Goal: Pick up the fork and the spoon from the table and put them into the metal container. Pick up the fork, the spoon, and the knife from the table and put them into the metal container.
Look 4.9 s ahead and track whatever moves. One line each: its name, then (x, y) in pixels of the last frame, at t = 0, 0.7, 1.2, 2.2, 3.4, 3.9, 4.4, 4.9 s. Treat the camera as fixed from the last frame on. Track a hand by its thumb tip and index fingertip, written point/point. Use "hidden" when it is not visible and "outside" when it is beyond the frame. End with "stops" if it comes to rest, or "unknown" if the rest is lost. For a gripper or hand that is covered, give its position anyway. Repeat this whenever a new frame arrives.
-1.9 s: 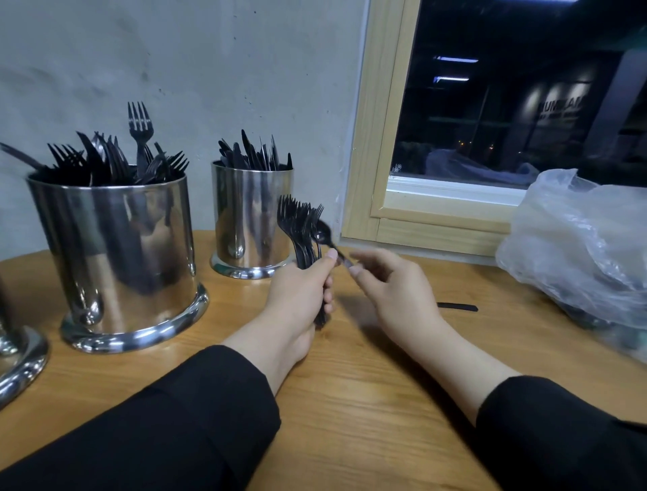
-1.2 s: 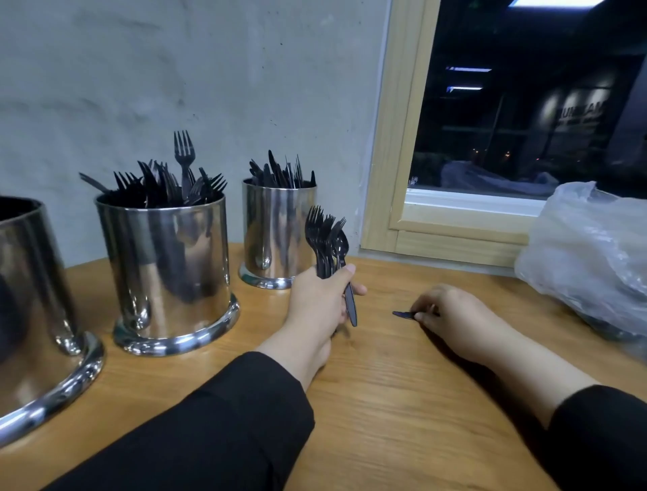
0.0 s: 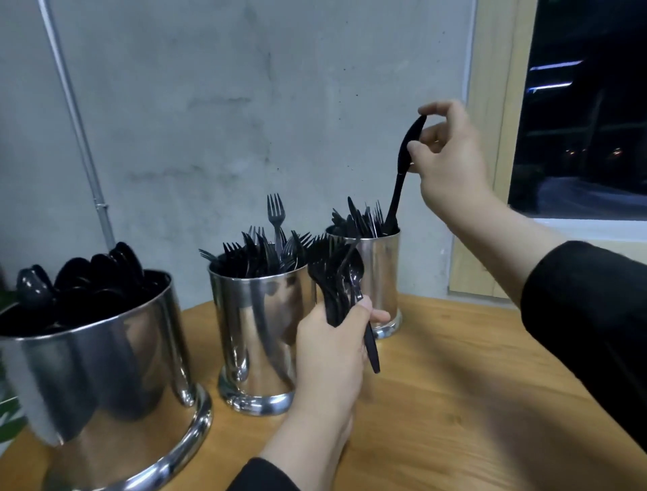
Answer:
bunch of black plastic forks: (333, 294) (321, 274) (163, 281) outside (267, 308) (279, 188) (252, 253) (251, 257)
black plastic spoon: (362, 307) (350, 287) (243, 190) (23, 237) hidden hidden hidden hidden
left hand: (361, 301)/(376, 315) (351, 283)/(362, 299) (209, 277)/(227, 320) outside (307, 333)/(274, 362) (224, 284)/(225, 247) (247, 299)/(233, 240) (359, 313)/(364, 270)
right hand: (415, 143)/(417, 111) (347, 243)/(343, 240) (258, 124)/(246, 116) (26, 160)/(10, 152) (253, 265)/(252, 264) (279, 132)/(287, 135) (253, 246)/(248, 229) (398, 316)/(393, 276)

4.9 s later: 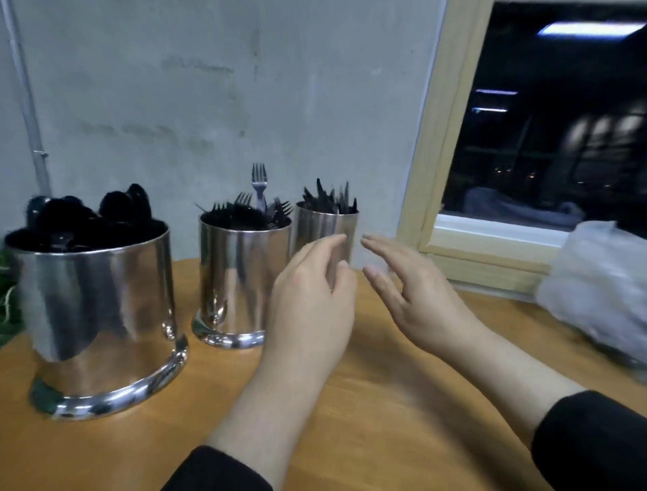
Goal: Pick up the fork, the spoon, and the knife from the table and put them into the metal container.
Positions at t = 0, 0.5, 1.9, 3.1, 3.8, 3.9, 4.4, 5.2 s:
translucent plastic bag: (602, 289) (602, 289) outside (523, 334) (576, 364) (560, 360) (546, 350) (546, 344)
pile of black plastic cutlery: hidden hidden (534, 368) (476, 382) (507, 383) (502, 372) (479, 361) (476, 365)
left hand: (338, 260)/(344, 230) (622, 380)/(590, 322) (464, 421)/(463, 364) (407, 284)/(402, 263) (498, 428)/(495, 353) (486, 407)/(488, 356) (464, 324)/(464, 281) (445, 328)/(446, 337)
right hand: (364, 266)/(361, 240) outside outside outside (623, 454)/(592, 358) (613, 435)/(593, 359) (610, 340)/(626, 306) outside/(616, 361)

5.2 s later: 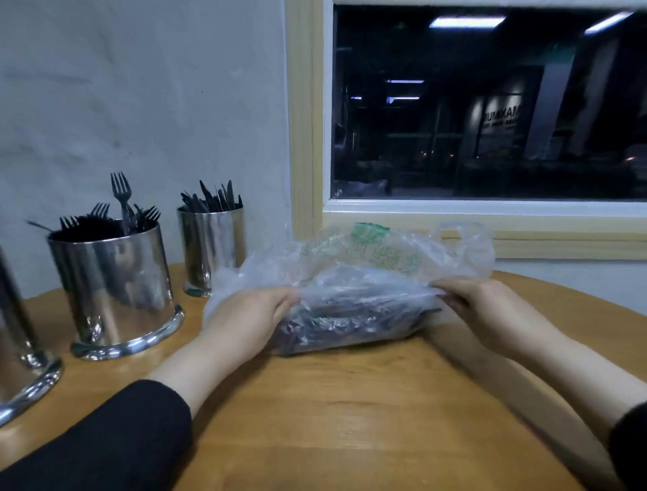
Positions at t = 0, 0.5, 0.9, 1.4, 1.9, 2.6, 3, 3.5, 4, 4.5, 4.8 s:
translucent plastic bag: (354, 289) (362, 261) (370, 222) (412, 106) (481, 201) (506, 244) (495, 251) stops
pile of black plastic cutlery: (349, 322) (353, 318) (367, 325) (367, 325) (367, 325) (367, 325) (377, 324) (365, 333) (362, 333) (367, 349) (367, 349)
black plastic fork: hidden hidden hidden hidden hidden hidden hidden hidden hidden (377, 309) (347, 277)
left hand: (296, 295)/(304, 302) (262, 244)/(247, 253) (244, 155)/(217, 183) (254, 80)/(245, 107) (379, 229)/(389, 220) (448, 263)/(449, 257) (388, 339)/(370, 295) (376, 330)/(363, 302) (375, 342)/(369, 341) (366, 315)/(369, 313) (337, 285)/(340, 293)
right hand: (437, 292)/(427, 292) (453, 173)/(451, 195) (502, 117)/(481, 140) (599, 73)/(567, 74) (584, 271)/(559, 247) (486, 292)/(483, 279) (418, 318)/(403, 298) (403, 323)/(395, 305) (388, 338)/(381, 321) (403, 294)/(400, 290) (397, 325)/(395, 322)

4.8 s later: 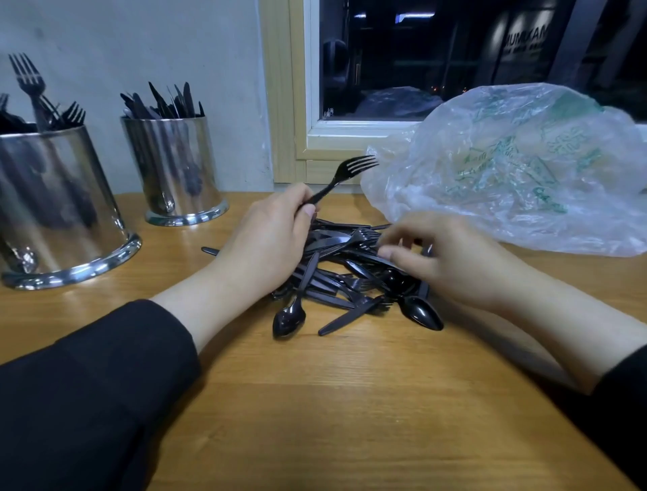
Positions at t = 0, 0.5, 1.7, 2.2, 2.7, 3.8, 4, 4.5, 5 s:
pile of black plastic cutlery: (336, 271) (336, 271) (320, 264) (344, 269) stops
black plastic fork: (323, 192) (330, 202) (272, 185) (266, 182) (309, 198) (244, 168) (275, 182) (307, 217) (286, 201)
black plastic fork: hidden (384, 272) (275, 182) (270, 179) (312, 197) (245, 166) (277, 180) hidden hidden
black plastic spoon: (301, 292) (301, 292) (301, 292) (312, 287) (348, 204) (286, 168) (311, 183) (326, 213) (312, 198)
black plastic spoon: hidden hidden hidden hidden hidden (308, 201) (319, 201) (325, 207) (315, 198)
left hand: (310, 203)/(315, 213) (318, 204)/(323, 217) (270, 184)/(277, 200) (277, 186)/(260, 217) (312, 203)/(324, 206) (251, 173)/(263, 190) (280, 187)/(291, 201) (314, 224)/(326, 226) (295, 206)/(281, 240)
right hand: (381, 249)/(379, 246) (370, 279)/(358, 263) (313, 318)/(286, 287) (301, 290)/(300, 288) (383, 169)/(381, 183) (344, 174)/(342, 191) (363, 170)/(360, 181) (369, 163)/(363, 183) (412, 312)/(442, 303)

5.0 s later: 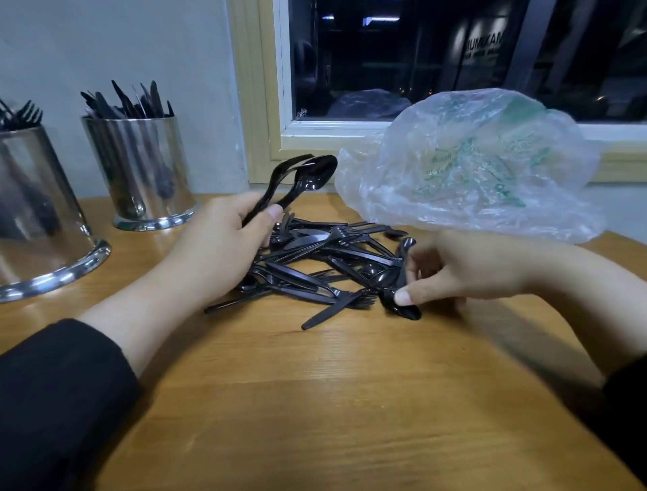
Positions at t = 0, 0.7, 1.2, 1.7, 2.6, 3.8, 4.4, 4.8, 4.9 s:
black plastic fork: (265, 200) (275, 197) (313, 230) (299, 224) (292, 220) (317, 231) (281, 206) (270, 201) (271, 201)
black plastic spoon: (289, 197) (299, 194) (342, 228) (325, 229) (318, 227) (348, 238) (303, 208) (286, 197) (287, 197)
black plastic spoon: (376, 286) (382, 236) (366, 232) (338, 232) (321, 226) hidden hidden hidden hidden
black plastic spoon: (346, 302) (346, 302) (346, 302) (346, 302) (350, 300) (354, 235) (305, 204) hidden hidden
left hand: (274, 205)/(261, 239) (283, 203)/(301, 210) (320, 237)/(334, 251) (309, 235)/(304, 261) (306, 227)/(315, 241) (341, 245)/(332, 251) (290, 222)/(314, 228) (287, 205)/(304, 214) (286, 200)/(304, 214)
right hand: (392, 303)/(419, 293) (409, 218)/(434, 241) (386, 210)/(401, 224) (384, 207)/(375, 204) (382, 255)/(409, 262) (383, 207)/(396, 200) (364, 241)/(389, 257) (350, 297)/(352, 286) (352, 298)/(354, 290)

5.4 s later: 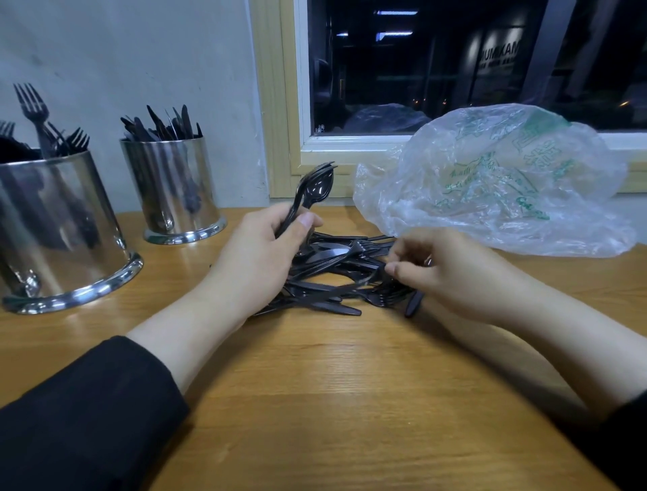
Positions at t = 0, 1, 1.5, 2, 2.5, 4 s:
black plastic fork: (292, 214) (295, 215) (301, 220) (340, 246) (318, 231) (319, 240)
black plastic spoon: (305, 210) (310, 211) (313, 216) (360, 255) (370, 252) (364, 236)
black plastic fork: (349, 292) (347, 292) (336, 268) (352, 250) (331, 227) (322, 237)
left hand: (306, 213)/(323, 227) (309, 211)/(313, 240) (315, 220)/(319, 243) (366, 255)/(349, 281) (350, 228)/(354, 252) (341, 245)/(350, 261)
right hand: (385, 267)/(395, 274) (376, 291)/(409, 298) (387, 243)/(398, 248) (400, 201)/(418, 192) (406, 215)/(399, 219) (431, 256)/(445, 263)

